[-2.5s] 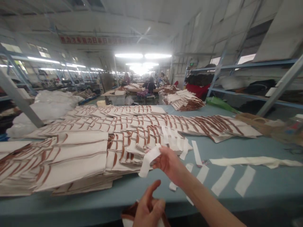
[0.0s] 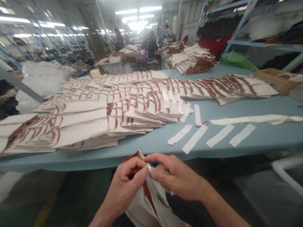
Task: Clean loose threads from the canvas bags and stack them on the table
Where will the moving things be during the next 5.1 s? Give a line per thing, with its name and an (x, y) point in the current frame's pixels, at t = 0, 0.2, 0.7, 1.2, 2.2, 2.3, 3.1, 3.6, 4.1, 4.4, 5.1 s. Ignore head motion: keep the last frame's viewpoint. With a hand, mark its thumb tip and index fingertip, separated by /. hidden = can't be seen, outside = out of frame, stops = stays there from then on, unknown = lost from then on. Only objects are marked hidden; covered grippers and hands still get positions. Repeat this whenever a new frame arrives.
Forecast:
cream canvas bag with brown trim: (151, 202) (151, 200) (150, 199) (147, 204) (147, 209) (146, 210) (144, 205) (144, 206) (139, 207) (138, 210) (138, 204)
white fabric strip: (151, 168) (148, 168) (146, 173) (145, 175) (144, 186) (143, 186) (152, 180) (145, 174) (146, 180) (146, 182) (139, 170)
left hand: (149, 168)/(146, 179) (146, 166)/(144, 178) (142, 166)/(141, 177) (143, 173)/(144, 183) (142, 178)/(141, 188) (141, 177)/(141, 187) (144, 172)/(143, 184) (145, 174)/(139, 188) (134, 171)/(135, 190) (139, 178)/(136, 191) (137, 168)/(139, 178)
right hand: (146, 174)/(142, 167) (146, 169)/(151, 178) (148, 169)/(152, 181) (147, 174)/(148, 177) (141, 179)/(150, 184) (142, 179)/(150, 183) (154, 175)/(151, 179) (140, 176)/(149, 179) (139, 170)/(146, 176) (140, 163)/(145, 170) (140, 170)/(137, 169)

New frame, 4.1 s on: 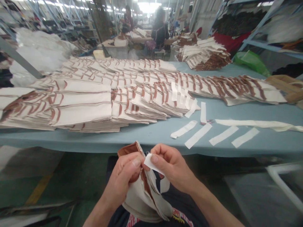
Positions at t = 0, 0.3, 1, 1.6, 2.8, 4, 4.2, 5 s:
cream canvas bag with brown trim: (146, 192) (145, 195) (144, 189) (144, 184) (147, 184) (140, 183) (140, 184) (141, 181)
white fabric strip: (155, 167) (153, 170) (146, 157) (153, 154) (155, 166) (141, 163) stops
left hand: (142, 157)/(141, 175) (146, 165)/(142, 176) (144, 154)/(144, 165) (128, 157)/(132, 178) (141, 156)/(145, 168) (137, 159)/(142, 161) (141, 163)/(143, 162) (142, 162)/(143, 164)
right hand: (150, 156)/(153, 163) (149, 150)/(152, 157) (146, 157)/(144, 156) (152, 151)/(151, 158) (155, 161)/(155, 169) (143, 157)/(144, 163) stops

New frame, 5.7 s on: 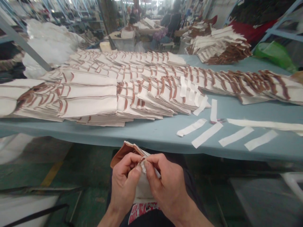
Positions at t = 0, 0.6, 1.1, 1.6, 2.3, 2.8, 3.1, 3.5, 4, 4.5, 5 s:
cream canvas bag with brown trim: (143, 179) (144, 180) (145, 183) (142, 188) (139, 203) (138, 194) (139, 186) (140, 183) (138, 183) (140, 181) (141, 181)
white fabric strip: (144, 166) (147, 166) (146, 168) (145, 171) (143, 185) (143, 179) (143, 172) (150, 168) (151, 169) (151, 168) (149, 170)
left hand: (142, 163)/(143, 168) (143, 164)/(144, 169) (141, 160)/(144, 169) (139, 163)/(144, 173) (140, 180)/(138, 191) (137, 179)/(145, 178) (140, 171)/(149, 171) (141, 166)/(150, 166) (139, 165)/(147, 166) (141, 165)/(147, 166) (137, 165)/(143, 167)
right hand: (148, 158)/(145, 166) (152, 159)/(149, 165) (149, 162)/(149, 167) (148, 168)/(147, 171) (141, 178)/(147, 184) (143, 176)/(145, 181) (146, 168)/(147, 172) (145, 164)/(146, 168) (144, 162)/(144, 166) (144, 160)/(144, 164) (144, 162)/(142, 166)

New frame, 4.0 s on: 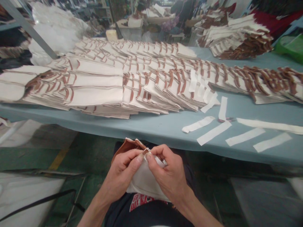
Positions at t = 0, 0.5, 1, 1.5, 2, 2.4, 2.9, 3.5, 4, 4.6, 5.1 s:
cream canvas bag with brown trim: (143, 173) (145, 172) (145, 172) (147, 170) (147, 165) (148, 168) (150, 173) (144, 183) (145, 190) (148, 187) (148, 187)
white fabric strip: (156, 161) (156, 160) (154, 162) (148, 160) (149, 163) (155, 180) (152, 156) (162, 178) (155, 178) (156, 175) (157, 182)
left hand: (144, 156)/(152, 158) (147, 157)/(152, 159) (142, 157)/(147, 159) (141, 159)/(147, 162) (141, 160)/(148, 161) (143, 165)/(149, 172) (144, 150)/(148, 157) (139, 154)/(149, 161) (137, 153)/(149, 156) (141, 153)/(151, 154) (146, 157)/(140, 168)
right hand: (150, 154)/(150, 158) (149, 152)/(149, 156) (149, 154)/(147, 158) (152, 154)/(149, 160) (151, 154)/(151, 162) (149, 165)/(152, 168) (152, 145)/(150, 141) (153, 154)/(159, 158) (155, 155)/(162, 160) (155, 153)/(156, 155) (162, 163)/(163, 170)

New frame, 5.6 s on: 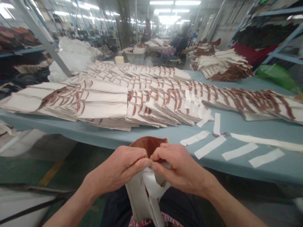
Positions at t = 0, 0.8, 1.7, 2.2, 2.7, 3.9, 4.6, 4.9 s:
cream canvas bag with brown trim: (146, 189) (147, 184) (137, 159) (139, 164) (143, 171) (170, 177) (173, 183) (170, 190)
white fabric strip: (152, 183) (152, 179) (135, 171) hidden hidden hidden hidden hidden
left hand: (149, 159)/(136, 171) (148, 159)/(133, 168) (124, 141)/(113, 157) unknown
right hand: (152, 163)/(155, 170) (162, 155)/(161, 158) (151, 188)/(152, 201) (181, 149)/(172, 151) (159, 154)/(163, 160) (163, 164)/(173, 156) (168, 161)/(172, 160) (166, 162)/(170, 164)

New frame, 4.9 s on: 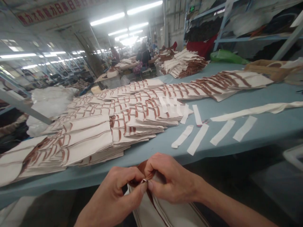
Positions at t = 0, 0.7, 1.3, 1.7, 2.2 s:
cream canvas bag with brown trim: (159, 211) (161, 219) (153, 207) (147, 200) (149, 201)
left hand: (143, 183)/(140, 197) (136, 184)/(138, 193) (137, 178)/(142, 185) (133, 177)/(140, 176) (133, 185)/(143, 178)
right hand: (150, 183)/(153, 184) (147, 185)/(150, 185) (149, 181)/(153, 180) (145, 176)/(148, 175) (143, 180)/(146, 180)

